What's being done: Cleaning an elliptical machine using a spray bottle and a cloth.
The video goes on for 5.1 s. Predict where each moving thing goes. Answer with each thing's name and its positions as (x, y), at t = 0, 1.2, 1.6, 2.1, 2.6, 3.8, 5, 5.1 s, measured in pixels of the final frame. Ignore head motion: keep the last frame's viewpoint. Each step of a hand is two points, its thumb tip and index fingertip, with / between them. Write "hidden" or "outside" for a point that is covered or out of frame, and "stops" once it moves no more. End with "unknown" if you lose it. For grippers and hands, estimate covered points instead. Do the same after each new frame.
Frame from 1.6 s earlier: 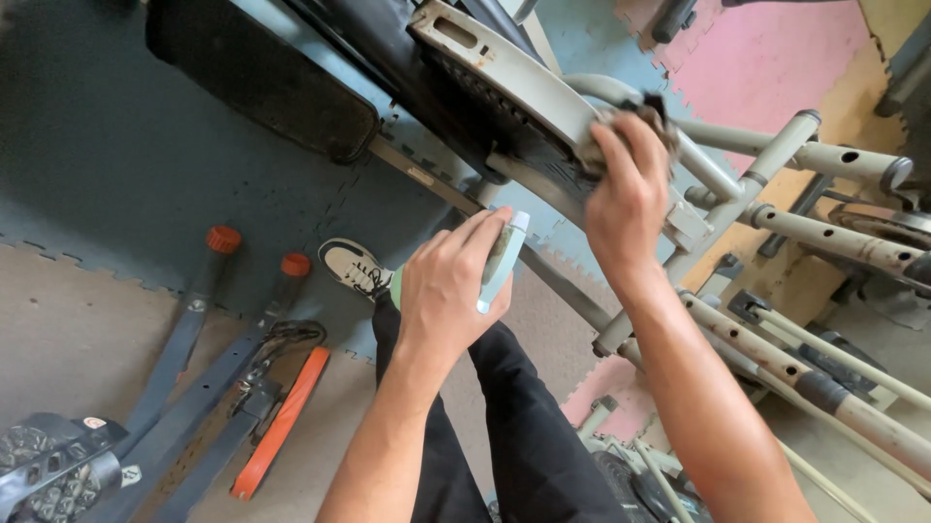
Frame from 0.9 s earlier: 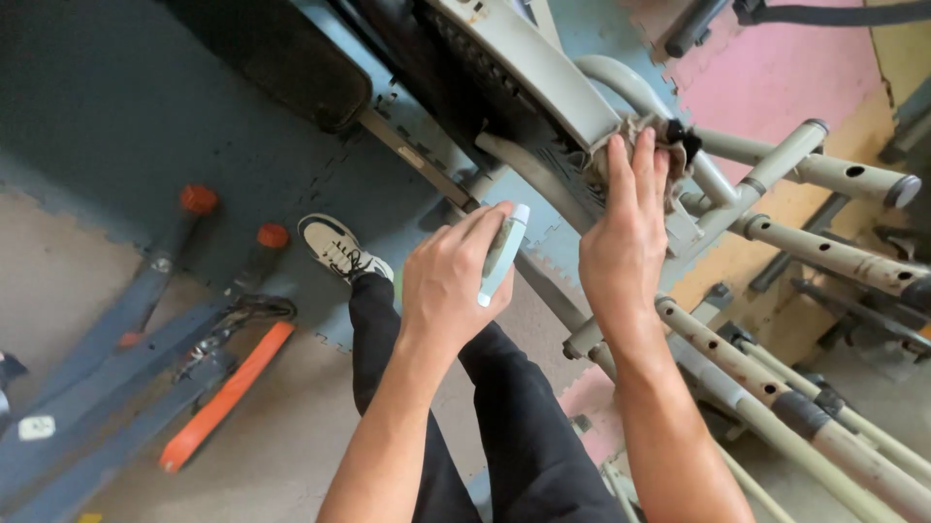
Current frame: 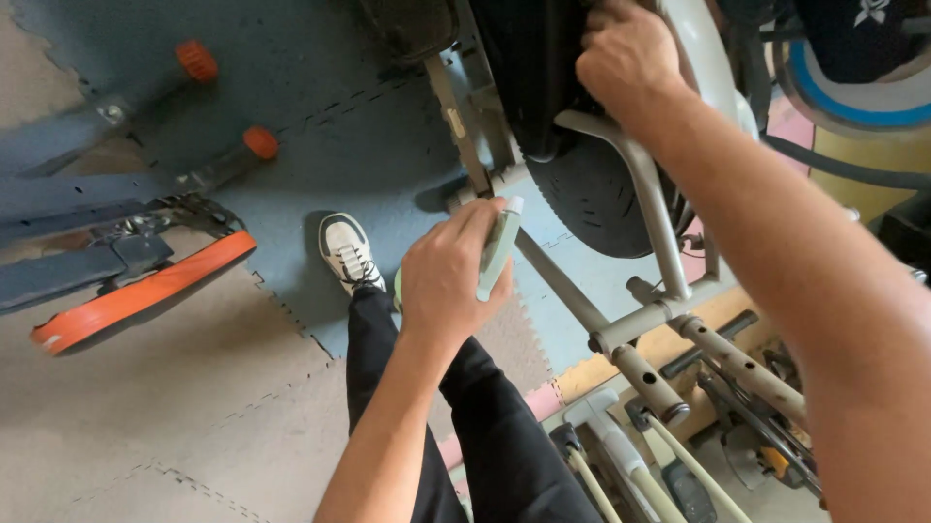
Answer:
pale green spray bottle: (492, 259) (507, 275) (521, 296) (525, 318) (519, 333) (456, 250) (429, 284) (428, 287)
dirty gray-brown cloth: (599, 17) (560, 55) (664, 212) (584, 391) (587, 347) (533, 196) (574, 132) (570, 134)
left hand: (500, 249)/(503, 205) (514, 270)/(522, 225) (527, 306)/(534, 252) (531, 320)/(542, 284) (525, 324)/(531, 293) (460, 245)/(474, 222) (434, 291)/(447, 249) (433, 294)/(447, 251)
right hand: (606, 84)/(607, 77) (616, 60)/(580, 40) (696, 218)/(665, 177) (626, 401)/(609, 389) (616, 356)/(600, 336) (550, 220)/(556, 197) (531, 117)/(540, 82) (515, 118)/(523, 90)

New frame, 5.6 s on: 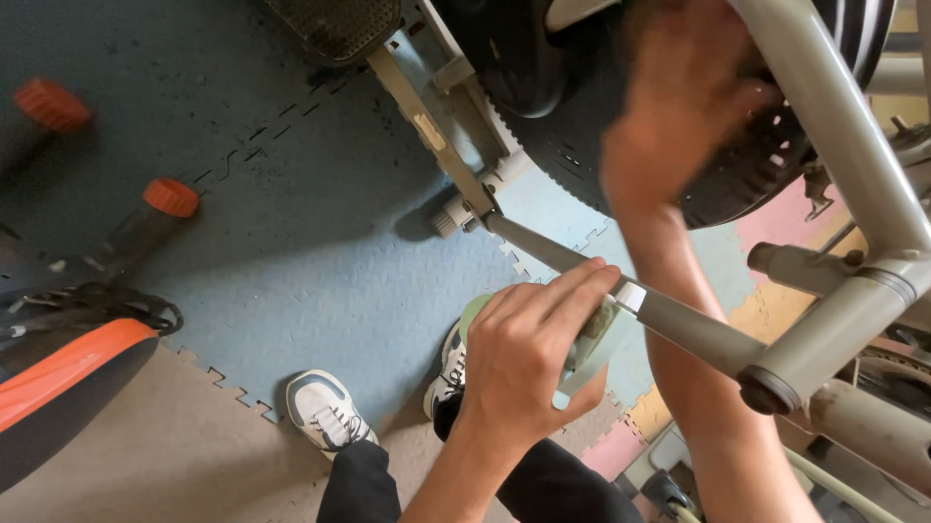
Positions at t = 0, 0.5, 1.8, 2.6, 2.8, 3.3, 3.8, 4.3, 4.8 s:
pale green spray bottle: (588, 343) (580, 333) (598, 344) (607, 351) (607, 345) (608, 350) (607, 348) stops
dirty gray-brown cloth: (684, 36) (718, 61) (687, 68) (670, 63) (644, 106) (681, 117) (721, 128) (631, 143) (625, 118)
left hand: (593, 350)/(609, 268) (589, 349)/(598, 262) (600, 346)/(616, 266) (612, 368)/(627, 276) (609, 368)/(625, 272) (609, 377)/(627, 274) (606, 376)/(625, 275) stops
right hand: (663, 117)/(667, 52) (701, 117)/(714, 50) (686, 113)/(709, 45) (661, 119)/(679, 45) (614, 141)/(609, 97) (659, 115)/(677, 43) (702, 199)/(717, 139) (601, 165)/(600, 137) (591, 151)/(594, 117)

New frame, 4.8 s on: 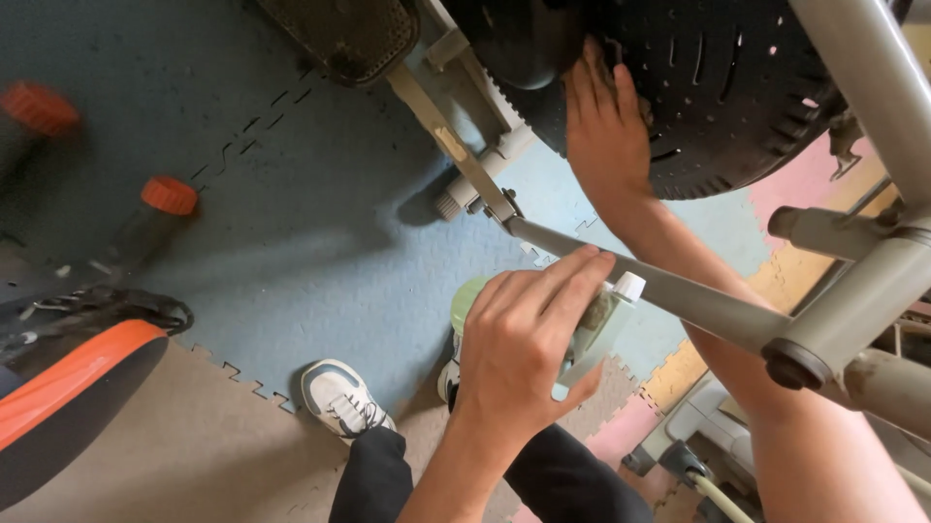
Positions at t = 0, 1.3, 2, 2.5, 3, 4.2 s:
pale green spray bottle: (589, 334) (602, 351) (599, 348) (601, 346) (601, 355) (624, 368)
dirty gray-brown cloth: (617, 70) (631, 6) (684, 22) (724, 34) (688, 100) (600, 87)
left hand: (593, 364)/(605, 258) (602, 377)/(619, 275) (600, 374)/(617, 274) (602, 374)/(619, 270) (604, 382)/(620, 278) (618, 377)/(637, 287)
right hand: (582, 111)/(582, 71) (618, 96)/(633, 27) (607, 94)/(620, 36) (709, 120)/(739, 34) (687, 160)/(701, 102) (584, 130)/(575, 87)

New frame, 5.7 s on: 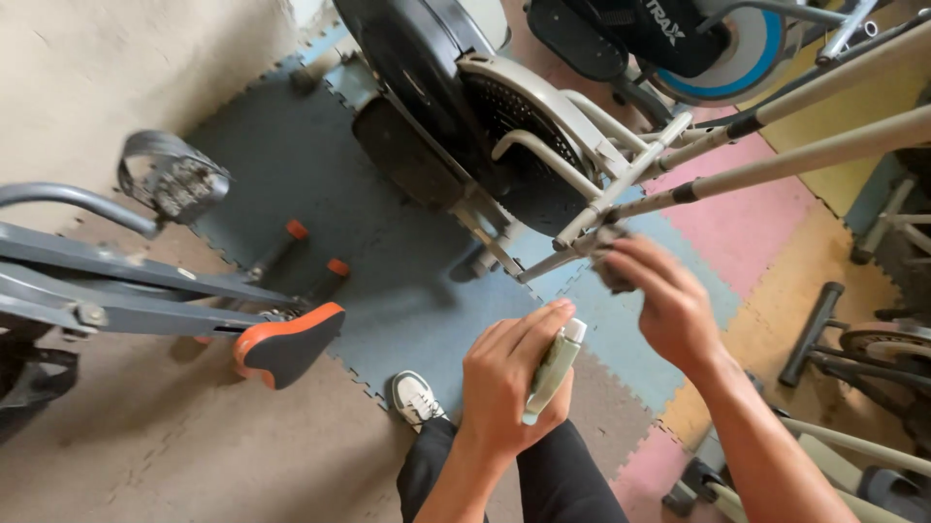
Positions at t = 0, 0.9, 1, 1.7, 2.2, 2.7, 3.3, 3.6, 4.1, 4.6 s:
pale green spray bottle: (553, 372) (825, 444) (826, 435) (926, 295) outside outside outside outside outside outside
dirty gray-brown cloth: (614, 259) (840, 315) (857, 331) outside outside outside outside outside outside hidden
left hand: (561, 364)/(564, 309) (844, 438)/(828, 362) (845, 429)/(826, 355) outside outside outside outside outside outside outside
right hand: (651, 285)/(609, 259) (896, 343)/(856, 320) (918, 350)/(875, 326) outside outside outside outside (791, 39)/outside outside (738, 81)/(699, 54)

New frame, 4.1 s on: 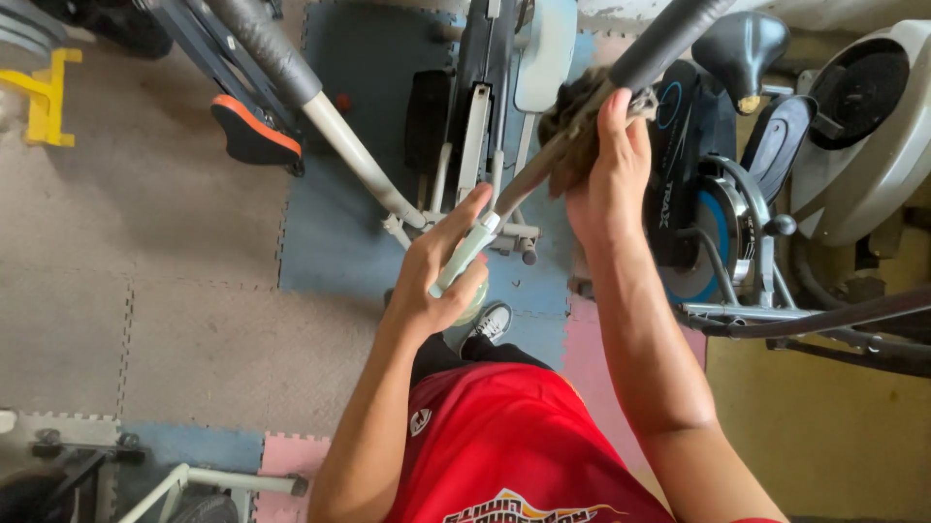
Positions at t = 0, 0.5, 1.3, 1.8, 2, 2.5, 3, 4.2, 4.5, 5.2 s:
pale green spray bottle: (464, 266) (481, 267) (495, 277) (489, 252) (485, 243) (504, 212) (588, 160) (695, 192) (702, 201) (665, 211)
dirty gray-brown cloth: (589, 123) hidden hidden hidden (541, 195) (760, 33) (709, 70) outside outside outside
left hand: (476, 257)/(482, 186) (508, 246)/(523, 214) (516, 260)/(527, 223) (512, 234)/(526, 205) (507, 233)/(541, 184) (519, 210)/(563, 127) (617, 143)/(613, 42) (715, 163)/(688, 38) (724, 174)/(696, 44) (682, 194)/(682, 69)
right hand: (606, 107)/(583, 105) (469, 227)/(474, 199) (473, 236)/(482, 211) (492, 210)/(488, 187) (528, 202)/(524, 159) (772, 88)/outside (729, 97)/(723, 41) (773, 9)/outside outside outside

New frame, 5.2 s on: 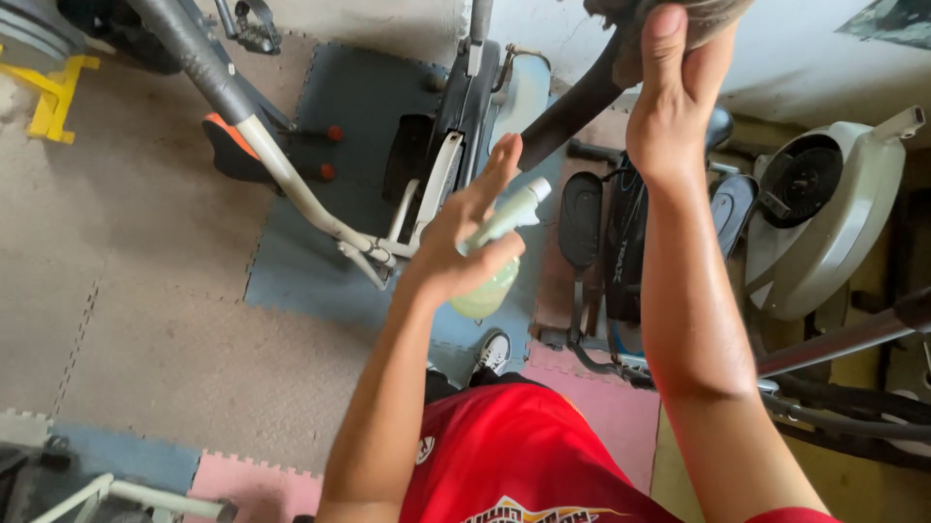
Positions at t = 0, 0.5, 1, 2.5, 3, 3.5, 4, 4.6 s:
pale green spray bottle: (492, 247) (452, 256) (442, 255) (383, 300) (412, 312) (478, 313) (495, 294) (494, 287)
dirty gray-brown cloth: (669, 22) (592, 83) (555, 108) (447, 242) (470, 233) (567, 269) (486, 249) (512, 237)
left hand: (510, 236)/(509, 133) (467, 241)/(469, 149) (451, 237)/(459, 158) (390, 292)/(407, 274) (422, 305)/(437, 289) (491, 299)/(487, 297) (503, 281)/(500, 272) (501, 278)/(500, 268)
right hand: (676, 15)/(659, 13) (600, 79)/(583, 80) (586, 83)/(560, 70) (447, 265)/(452, 226) (478, 259)/(471, 225) (570, 288)/(568, 263) (487, 262)/(492, 243) (521, 246)/(519, 237)

